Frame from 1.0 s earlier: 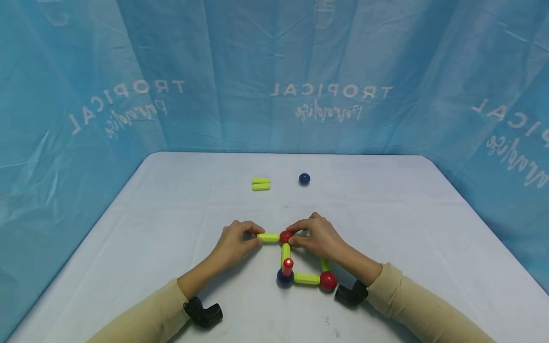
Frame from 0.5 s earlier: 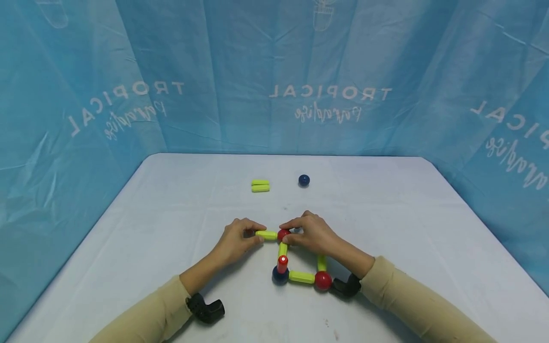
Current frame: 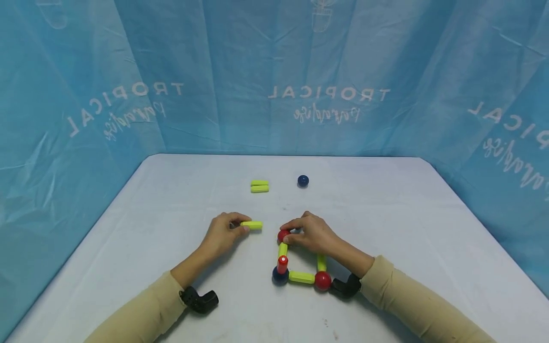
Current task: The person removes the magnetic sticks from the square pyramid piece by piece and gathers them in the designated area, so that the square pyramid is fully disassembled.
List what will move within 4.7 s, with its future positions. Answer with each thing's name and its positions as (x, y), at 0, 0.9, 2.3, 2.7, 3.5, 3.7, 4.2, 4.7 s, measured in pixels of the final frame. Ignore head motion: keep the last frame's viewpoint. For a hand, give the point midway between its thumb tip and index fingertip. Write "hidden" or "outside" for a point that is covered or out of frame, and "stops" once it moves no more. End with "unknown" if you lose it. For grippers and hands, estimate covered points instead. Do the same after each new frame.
yellow-green magnetic stick: (251, 226) (260, 194) stops
red magnetic stick: (282, 265) (282, 265) (282, 265) (287, 228) (267, 234) (266, 238) stops
yellow-green magnetic stick: (283, 251) (283, 251) (300, 240) hidden hidden hidden hidden hidden
dark blue magnetic ball: (280, 276) (280, 276) (280, 276) (285, 241) stops
left hand: (247, 224) (251, 193) (265, 230) (282, 225) (256, 231) (255, 237) stops
right hand: (276, 235) (277, 235) (289, 236) (282, 238) (277, 236) stops

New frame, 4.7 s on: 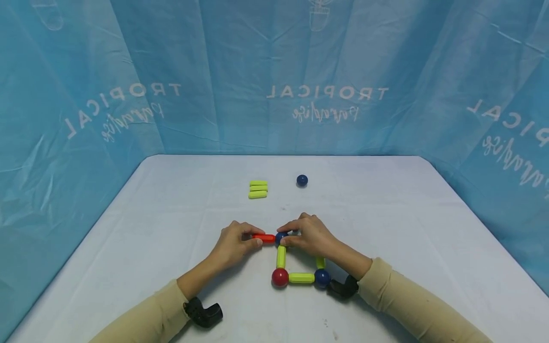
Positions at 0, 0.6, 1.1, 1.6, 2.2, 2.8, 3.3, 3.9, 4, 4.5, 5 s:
red magnetic stick: (264, 238) (252, 201) (259, 197) stops
yellow-green magnetic stick: hidden hidden hidden hidden hidden (300, 240) (300, 240) (309, 235) (310, 233) (308, 237) (308, 237)
yellow-green magnetic stick: (280, 257) (280, 257) (280, 257) (280, 257) (280, 257) (280, 257) (280, 257) (272, 254) (270, 255) (274, 265) (275, 268)
yellow-green magnetic stick: (320, 262) (320, 262) (320, 262) (320, 262) (320, 262) (320, 262) (320, 262) (323, 255) (326, 254) stops
red magnetic ball: (280, 277) (280, 277) (280, 277) (280, 277) (280, 277) (280, 277) (280, 277) (279, 273) (281, 272) (287, 281) (290, 284)
dark blue magnetic ball: (281, 238) (282, 239) (282, 238) (282, 239) (282, 239) (282, 239) (282, 241) (265, 236) (262, 238) (261, 250) (261, 256)
left hand: (258, 238) (246, 201) (251, 197) (251, 197) (261, 208) (281, 236) (280, 238) (264, 235) (261, 236) (260, 248) (267, 237)
right hand: (273, 237) (274, 238) (274, 237) (274, 237) (282, 234) (290, 240) (290, 241) (300, 235) (303, 234) (298, 236) (311, 228)

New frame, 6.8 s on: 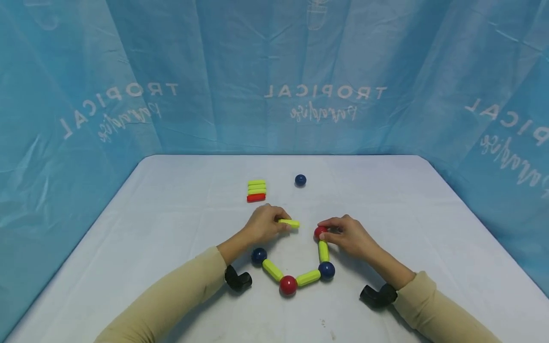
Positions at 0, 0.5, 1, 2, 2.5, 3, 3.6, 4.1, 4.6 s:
yellow-green magnetic stick: (289, 223) (256, 204) stops
yellow-green magnetic stick: (273, 270) (273, 270) (271, 272) (325, 297) (329, 294) stops
yellow-green magnetic stick: (308, 278) (308, 278) (307, 277) (337, 267) (337, 263) stops
yellow-green magnetic stick: (323, 251) (323, 251) (320, 249) (311, 241) stops
red magnetic ball: (321, 233) (320, 233) (317, 232) (296, 238) (293, 240) (293, 239) (278, 212) (288, 181) (289, 183)
red magnetic ball: (288, 285) (288, 285) (288, 286) (342, 286) (344, 280) stops
dark blue magnetic ball: (259, 256) (259, 256) (257, 258) (304, 309) (312, 309) (318, 312) stops
dark blue magnetic ball: (326, 271) (326, 271) (324, 268) (326, 249) (327, 238) stops
left hand: (285, 225) (250, 203) (251, 201) (261, 216) (282, 235) (293, 239) (277, 211) (285, 180) (286, 181)
right hand: (313, 232) (311, 232) (312, 229) (299, 238) (301, 240) (304, 242) stops

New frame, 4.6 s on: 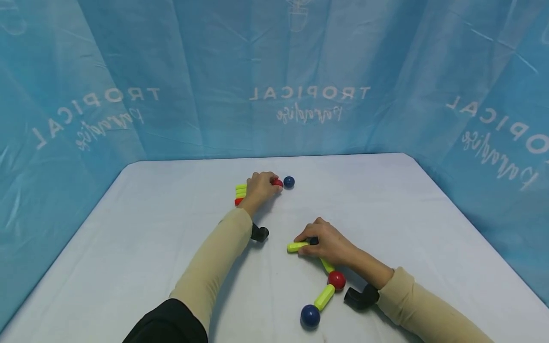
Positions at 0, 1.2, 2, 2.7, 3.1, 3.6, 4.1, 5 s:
yellow-green magnetic stick: (324, 297) (324, 297) (324, 300) (326, 300) (326, 296) (324, 286) (323, 286) (328, 273)
yellow-green magnetic stick: (328, 265) (328, 265) (321, 264) (320, 264) (314, 261) (304, 256) (300, 256) (293, 253)
yellow-green magnetic stick: (298, 247) (296, 248) (291, 246) (246, 224) (242, 219) stops
red magnetic ball: (336, 280) (336, 280) (333, 280) (333, 280) (330, 276) (322, 266) (320, 267) hidden
dark blue magnetic ball: (310, 316) (310, 316) (313, 323) (317, 323) (320, 322) (325, 312) (325, 311) (339, 288)
dark blue magnetic ball: (314, 242) (314, 244) (309, 246) (305, 247) (299, 247) (286, 245) (284, 247) (274, 254)
left hand: (274, 183) (289, 247) (287, 244) (245, 224) (238, 217) (238, 214) (241, 210) (272, 251)
right hand: (290, 247) (305, 242) (300, 244) (297, 246) (290, 245) (277, 244) (289, 248) (287, 252)

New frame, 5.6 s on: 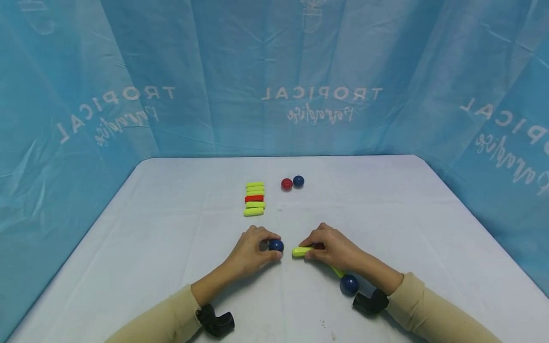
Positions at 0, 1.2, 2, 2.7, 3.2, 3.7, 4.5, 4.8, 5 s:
yellow-green magnetic stick: (338, 272) (338, 272) (338, 272) (325, 266) stops
yellow-green magnetic stick: (303, 252) (305, 252) (303, 251) (294, 251) (295, 252) (296, 249) (254, 220) stops
dark blue magnetic ball: (349, 285) (349, 285) (349, 285) (338, 282) stops
dark blue magnetic ball: (275, 247) (300, 192) (300, 197) stops
left hand: (276, 246) (295, 189) (287, 196) (266, 232) (281, 247) (289, 249) (248, 220) (245, 217) (244, 217)

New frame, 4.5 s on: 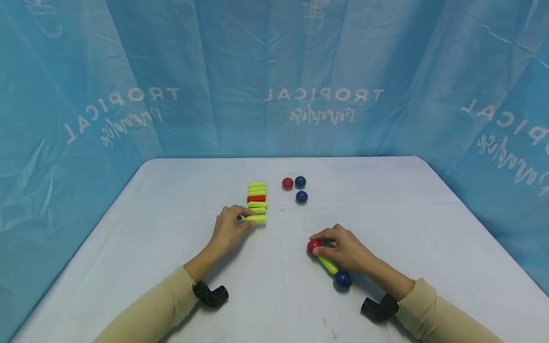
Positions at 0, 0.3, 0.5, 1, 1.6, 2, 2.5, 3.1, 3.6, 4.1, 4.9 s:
yellow-green magnetic stick: (329, 264) (329, 264) (327, 263) (323, 263) (316, 266) (318, 260) (316, 257) (316, 258) (316, 257) (317, 257) (293, 257)
red magnetic ball: (314, 247) (314, 247) (312, 247) (302, 252) (298, 263) (298, 257) (297, 256) (286, 244) (285, 194) (288, 193) (282, 195)
dark blue magnetic ball: (342, 280) (342, 280) (342, 279) (341, 271) (338, 276) (335, 265) (332, 253) (333, 253) (333, 253) (333, 252) (307, 252)
left hand: (250, 219) (247, 216) (246, 216) (242, 211) (270, 241) (293, 255) (296, 255) (286, 242) (281, 193) (283, 191) (264, 201)
right hand: (306, 245) (305, 245) (303, 246) (293, 251) (304, 261) (308, 261) (307, 256) (306, 257) (306, 256) (307, 256) (284, 257)

